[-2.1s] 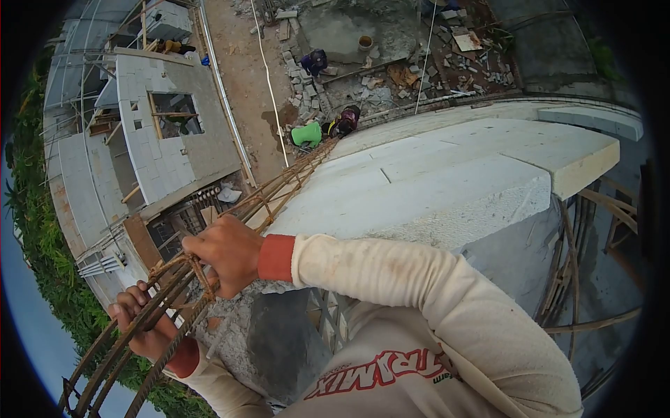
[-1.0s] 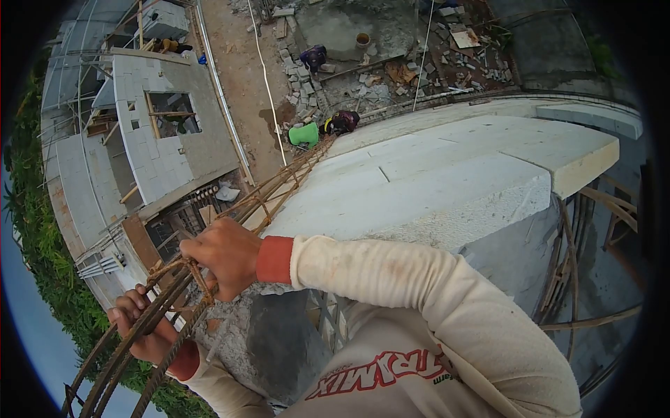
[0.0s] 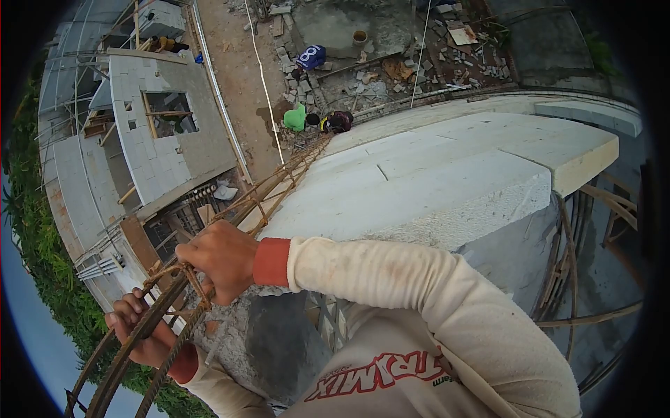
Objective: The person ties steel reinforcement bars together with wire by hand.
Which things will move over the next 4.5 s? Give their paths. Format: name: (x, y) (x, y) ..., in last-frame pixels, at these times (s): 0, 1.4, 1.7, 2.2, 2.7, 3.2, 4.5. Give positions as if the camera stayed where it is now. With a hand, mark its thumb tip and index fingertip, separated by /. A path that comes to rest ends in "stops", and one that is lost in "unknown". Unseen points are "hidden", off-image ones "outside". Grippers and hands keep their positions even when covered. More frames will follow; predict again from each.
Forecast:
long rusty rebar column cage: (181, 278) (126, 320) (153, 325) (158, 313) (160, 305) (160, 306) (159, 313)
left hand: (111, 319)/(126, 325) (101, 337)/(106, 343) (99, 342)/(105, 345) (133, 350)/(104, 318) (140, 326)/(127, 300) (141, 328)/(125, 307) (152, 319)/(129, 301)
right hand: (214, 285)/(196, 260) (181, 319)/(162, 295) (179, 318)/(160, 296) (186, 319)/(164, 291) (186, 322)/(167, 292) (186, 319)/(166, 292) (183, 330)/(165, 300)

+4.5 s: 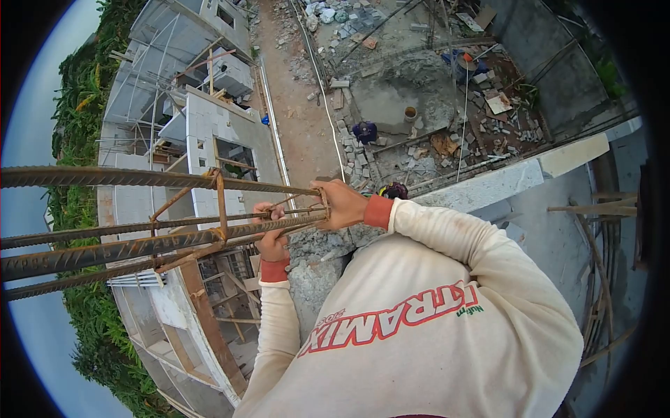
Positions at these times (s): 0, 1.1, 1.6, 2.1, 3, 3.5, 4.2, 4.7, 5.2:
long rusty rebar column cage: (298, 214) (301, 217) (301, 215) (303, 215) (305, 210) (311, 203) stops
right hand: (317, 224)/(315, 199) (319, 238)/(314, 194) (320, 238)/(315, 194) (320, 238)/(316, 194) (321, 235)/(317, 194) (322, 234)/(319, 191) (315, 230)/(321, 194) stops

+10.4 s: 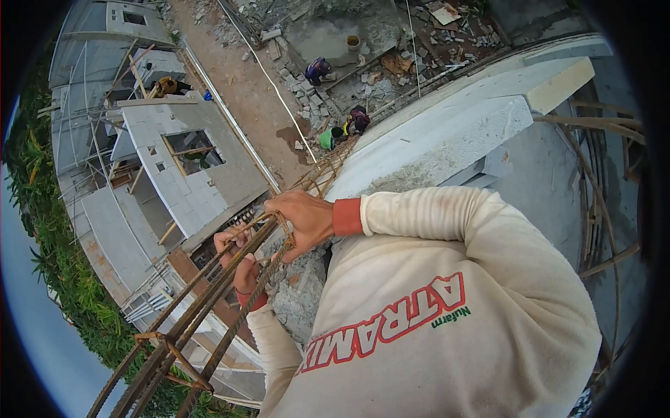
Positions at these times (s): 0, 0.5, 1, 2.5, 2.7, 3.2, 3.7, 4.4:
long rusty rebar column cage: (266, 230) (267, 230) (271, 233) (270, 217) (269, 216) (270, 215) (273, 211) (273, 209)
left hand: (250, 257)/(232, 235) (243, 250)/(228, 230) (242, 248)/(230, 225) (247, 234)/(233, 214) (247, 235)/(234, 214) (246, 234)/(234, 211) (247, 232)/(240, 203) (250, 229)/(243, 200)
right hand: (285, 260)/(273, 216) (281, 263)/(277, 220) (290, 274)/(263, 218) (259, 281)/(250, 276) (260, 280)/(251, 274) (262, 281)/(252, 273) (263, 278)/(261, 269) (267, 276)/(266, 266)

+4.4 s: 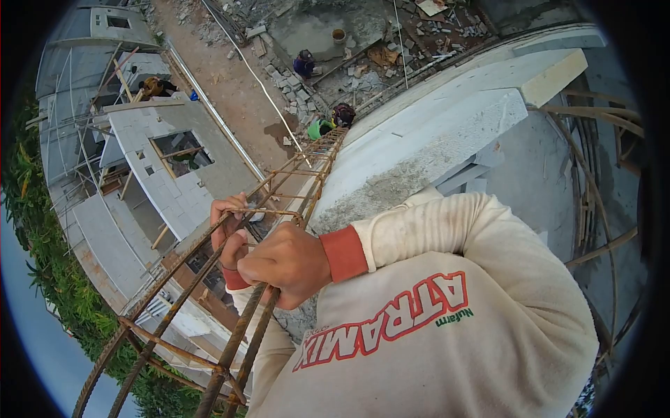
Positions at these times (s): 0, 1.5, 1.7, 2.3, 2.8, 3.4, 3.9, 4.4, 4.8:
long rusty rebar column cage: (267, 216) (236, 224) (242, 221) (242, 221) (223, 258) (224, 253) (252, 247) (247, 233) (248, 222)
left hand: (244, 237)/(235, 207) (155, 252)/(174, 239) (158, 254)/(179, 242) (159, 254)/(181, 248) (166, 248)/(178, 240) (174, 242)/(182, 229) (202, 233)/(191, 230) (204, 237)/(193, 232) (207, 247)/(186, 236)
right hand: (266, 287)/(265, 279) (245, 280)/(237, 265) (251, 279)/(246, 266) (254, 278)/(245, 262) (252, 273)/(243, 258) (251, 264)/(245, 246) (274, 249)/(274, 247) (271, 252)/(266, 242) (285, 229)/(276, 218)

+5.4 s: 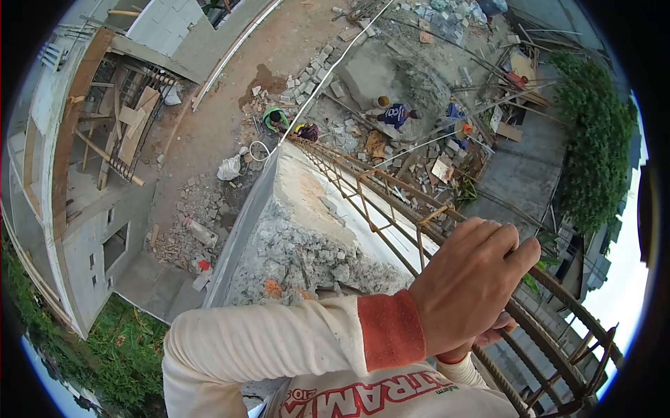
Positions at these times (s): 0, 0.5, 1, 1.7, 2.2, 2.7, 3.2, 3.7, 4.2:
long rusty rebar column cage: (431, 228) (430, 234) (426, 233) (426, 235) (422, 236) (423, 231) (423, 229) (416, 229) (473, 296)
left hand: (515, 283)/(523, 246) (510, 287)/(521, 256) (508, 282)/(520, 248) (506, 298)/(519, 257) (502, 304)/(510, 276) (506, 288)/(509, 273) (502, 282)/(514, 263) (493, 274)/(513, 256) (505, 274)/(521, 267)
right hand: (483, 310)/(502, 308) (475, 314)/(497, 315) (471, 312)/(496, 314) (475, 309)/(494, 315) (479, 313)/(492, 315) (476, 309)/(488, 311) (481, 309)/(492, 307) (466, 298)/(495, 307) (472, 314)/(499, 319)

